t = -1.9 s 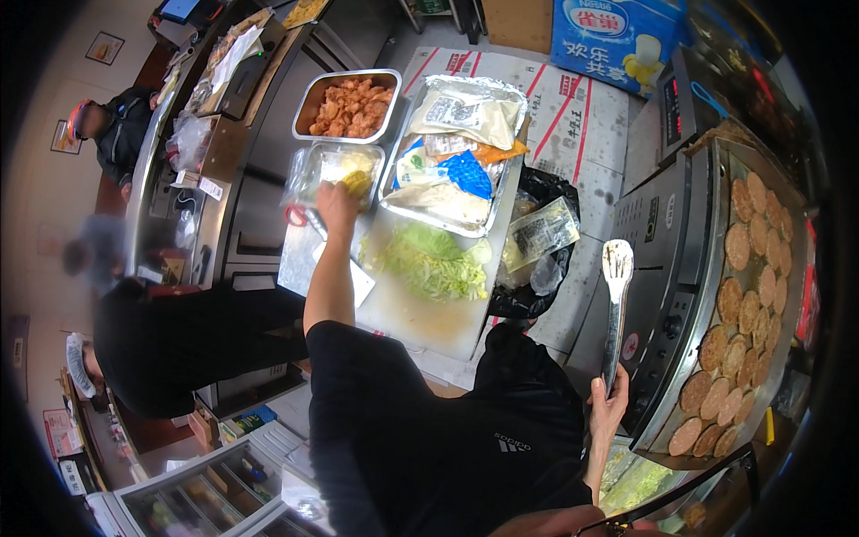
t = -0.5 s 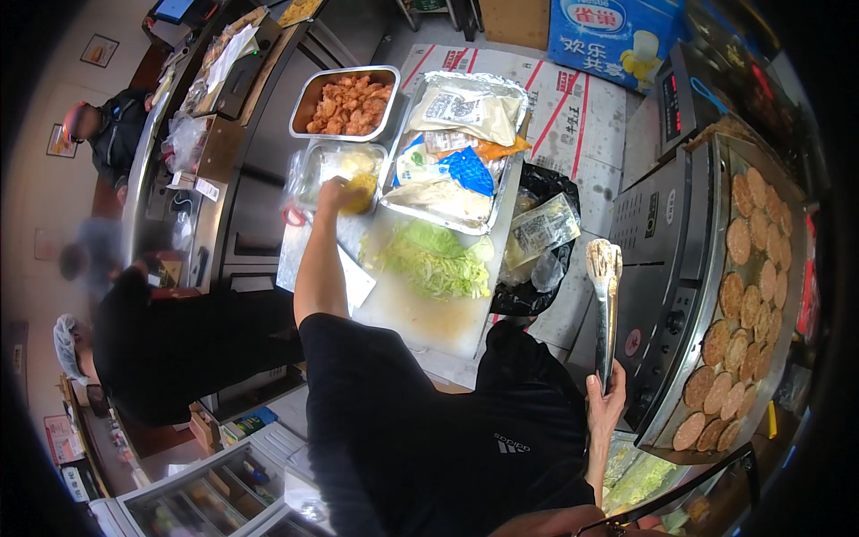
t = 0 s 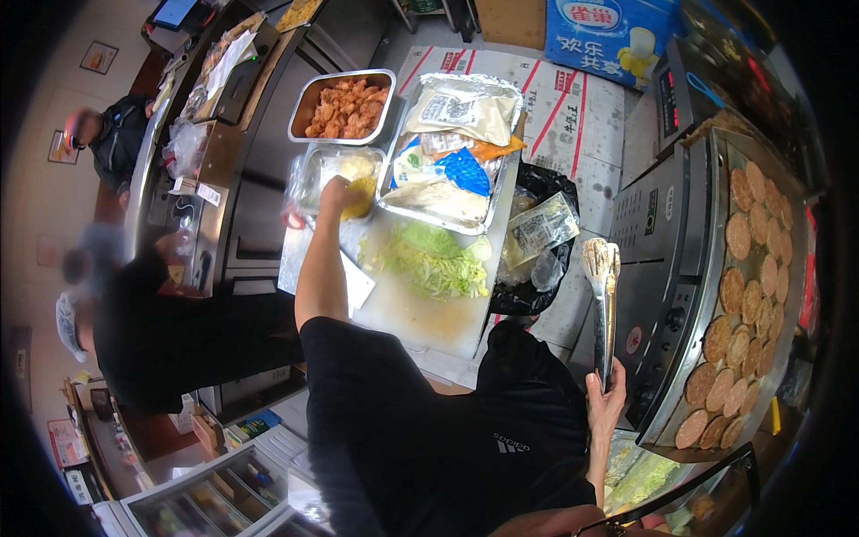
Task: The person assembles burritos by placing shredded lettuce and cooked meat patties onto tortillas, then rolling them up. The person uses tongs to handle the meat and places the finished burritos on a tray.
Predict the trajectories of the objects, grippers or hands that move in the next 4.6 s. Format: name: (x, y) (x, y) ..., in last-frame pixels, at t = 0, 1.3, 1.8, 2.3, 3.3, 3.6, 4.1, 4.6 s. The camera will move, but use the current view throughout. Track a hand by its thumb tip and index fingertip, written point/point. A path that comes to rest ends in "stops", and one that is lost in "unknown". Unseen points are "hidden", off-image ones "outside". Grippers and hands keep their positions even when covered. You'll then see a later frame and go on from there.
round yellow breaded patty: (357, 195) (355, 197) (354, 192) (359, 193) (360, 187) (359, 186) (360, 185) (333, 186)
left hand: (361, 194)/(345, 185) (362, 194)/(351, 189) (355, 189)/(350, 185) (362, 189)/(346, 181) (361, 190)/(350, 178) (362, 191)/(350, 181) (361, 190)/(353, 183) (331, 190)/(329, 185)

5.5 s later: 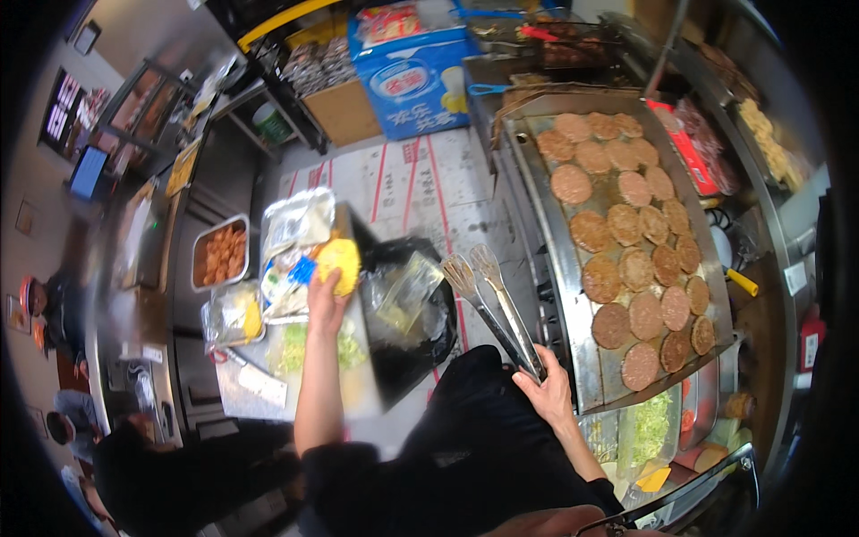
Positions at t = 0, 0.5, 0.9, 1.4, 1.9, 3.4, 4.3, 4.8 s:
metal tongs: (499, 317) (611, 271) (612, 209) (601, 186) (619, 175) (580, 172) (615, 278) (606, 270)
round yellow breaded patty: (338, 266) (431, 107) (491, 80) (522, 97) hidden hidden hidden hidden
left hand: (337, 271)/(333, 256) (435, 108)/(432, 103) (494, 80)/(493, 77) (522, 89)/(519, 89) (395, 123)/(397, 133) (481, 173)/(481, 168) (456, 240)/(453, 237) (454, 266)/(446, 268)
right hand: (515, 376)/(534, 349) (599, 333)/(620, 315) (591, 241)/(610, 251) (577, 208)/(601, 222) (599, 204)/(619, 211) (555, 195)/(585, 193) (576, 320)/(583, 318) (576, 292)/(558, 294)

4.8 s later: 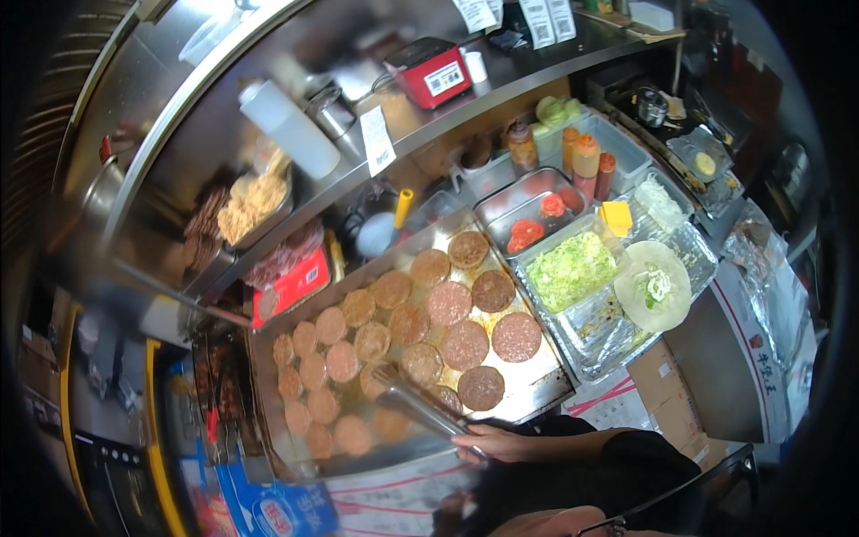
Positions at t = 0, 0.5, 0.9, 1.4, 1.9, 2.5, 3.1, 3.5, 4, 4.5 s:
metal tongs: (427, 408) (453, 418) (534, 387) (544, 357) (533, 341) (410, 426) (391, 427) (382, 430) (598, 325) (653, 258)
left hand: (456, 485)/(459, 490) (474, 470)/(476, 473) (527, 467)/(529, 475) (541, 407)/(528, 400) (585, 371)/(566, 357) (446, 445)/(431, 450) (420, 448)/(393, 457) (421, 448)/(398, 455) (640, 345)/(622, 338) (612, 299)/(602, 288)
right hand: (455, 441)/(460, 451) (492, 452)/(494, 447) (591, 416)/(580, 412) (599, 399)/(577, 382) (596, 394)/(581, 352) (605, 398)/(592, 385) (600, 408)/(590, 391) (635, 357)/(630, 346) (664, 356)/(645, 327) (683, 297)/(676, 279)

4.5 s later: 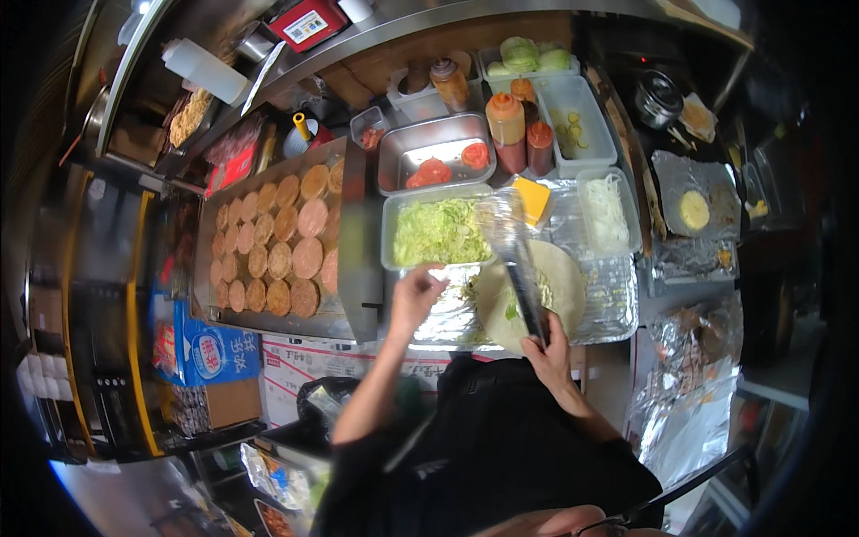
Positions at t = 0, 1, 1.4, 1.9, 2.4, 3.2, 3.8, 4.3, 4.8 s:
metal tongs: (519, 273) (574, 262) (563, 262) (582, 248) (591, 258) (403, 208) (312, 290) (312, 284) (335, 270)
tomato slice: (427, 175) (435, 186) (416, 182) (490, 246) (534, 300) stops
browned meat patty: (303, 298) (303, 298) (303, 298) (303, 298) (303, 298) (303, 298) (299, 299) (300, 292) (317, 284)
left hand: (444, 285)/(441, 269) (427, 177)/(426, 173) (423, 168)/(420, 170) (489, 241)/(490, 240) (509, 294)/(506, 281) (414, 409)/(414, 408) (399, 374)/(403, 379) (411, 387)/(415, 389) (406, 380)/(409, 383)
right hand: (525, 339)/(537, 314) (550, 329)/(568, 309) (547, 322)/(563, 301) (567, 313)/(585, 292) (580, 321)/(595, 295) (454, 250)/(455, 219) (346, 282)/(321, 266) (350, 271)/(326, 262) (361, 271)/(370, 261)

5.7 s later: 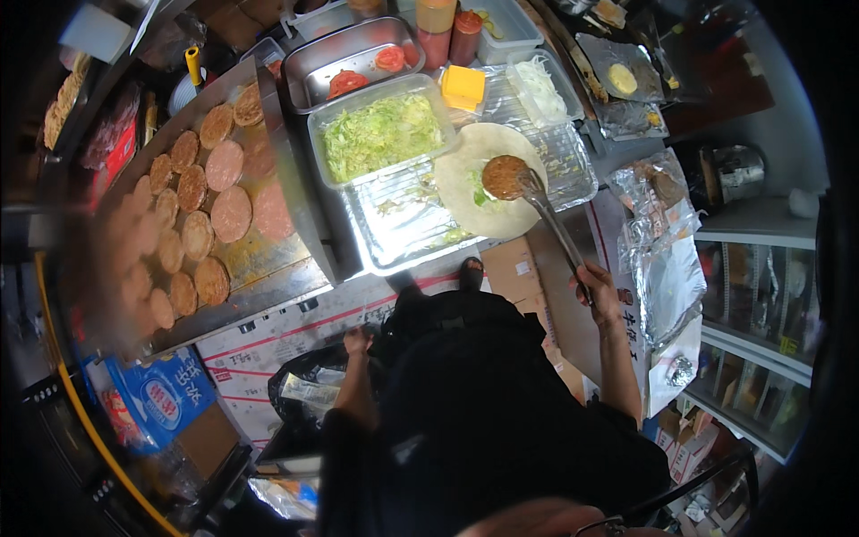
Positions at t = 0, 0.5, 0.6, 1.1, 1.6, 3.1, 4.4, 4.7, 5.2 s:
metal tongs: (553, 228) (552, 216) (546, 212) (344, 241) (282, 283) (265, 269) (214, 221) (139, 185) (115, 168)
browned meat patty: (211, 282) (211, 282) (211, 282) (211, 282) (211, 282) (248, 257) (286, 247) stops
left hand: (360, 323)/(362, 326) (388, 333)/(387, 334) (398, 330)/(396, 329) (407, 280)/(388, 258) (332, 311)/(316, 292) (384, 356)/(387, 358) (156, 264)/(156, 259) (174, 288)/(172, 282) (214, 342)/(213, 339)
right hand: (581, 267)/(576, 275) (573, 257)/(572, 245) (574, 253)/(575, 238) (417, 303)/(408, 268) (346, 333)/(339, 304) (329, 240)/(288, 234) (257, 240)/(254, 208) (153, 175)/(161, 176) (121, 159)/(126, 160)

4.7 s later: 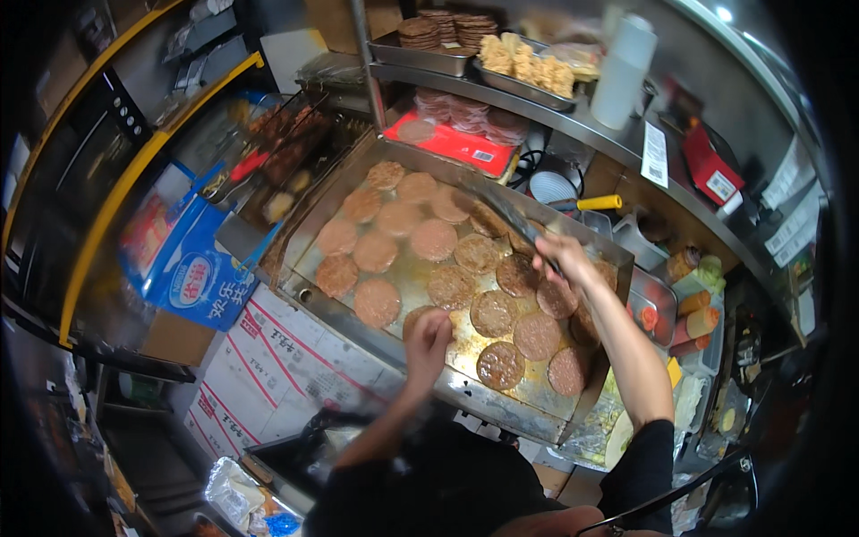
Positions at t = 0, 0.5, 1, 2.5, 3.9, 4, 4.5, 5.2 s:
metal tongs: (510, 222) (451, 146) (489, 214) (537, 370) (541, 415) (535, 408) (545, 420) (544, 423)
raw pink meat patty: (416, 130) (405, 128) (428, 186) (498, 357) (459, 341) (460, 341) (461, 344) (454, 342)
left hand: (445, 323)/(445, 315) (393, 377)/(390, 372) (376, 350)/(374, 344) (401, 373)/(400, 368) (450, 368)/(446, 359) (449, 368)/(447, 361) (442, 371)/(445, 365) (439, 370)/(430, 356)
right hand: (538, 241)/(533, 246) (466, 151)/(466, 158) (526, 245)/(521, 239) (574, 391)/(571, 384) (565, 457)/(555, 451) (558, 453)/(548, 448) (569, 462)/(560, 454) (565, 470)/(570, 449)

